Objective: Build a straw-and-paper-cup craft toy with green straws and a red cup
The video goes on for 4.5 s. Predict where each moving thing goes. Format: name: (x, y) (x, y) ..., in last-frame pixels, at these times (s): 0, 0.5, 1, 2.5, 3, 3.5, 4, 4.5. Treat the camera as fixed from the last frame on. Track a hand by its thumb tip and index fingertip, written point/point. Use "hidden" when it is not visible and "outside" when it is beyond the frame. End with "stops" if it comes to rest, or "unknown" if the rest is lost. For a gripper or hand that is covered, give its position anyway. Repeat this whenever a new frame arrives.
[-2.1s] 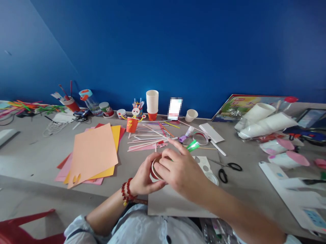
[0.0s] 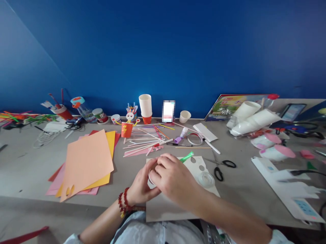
red paper cup: (153, 178) (153, 175) (154, 175) (155, 174) (155, 174) (156, 171) stops
bunch of green straws: (187, 157) (188, 155) (193, 153) (189, 149) (187, 146) (189, 145) (187, 145) (191, 145)
left hand: (163, 188)/(157, 160) (163, 185)/(156, 159) (165, 190)/(156, 158) (167, 187)/(160, 154) (167, 191)/(159, 153) (167, 190)/(158, 152) (169, 186)/(161, 152) (169, 188)/(160, 152)

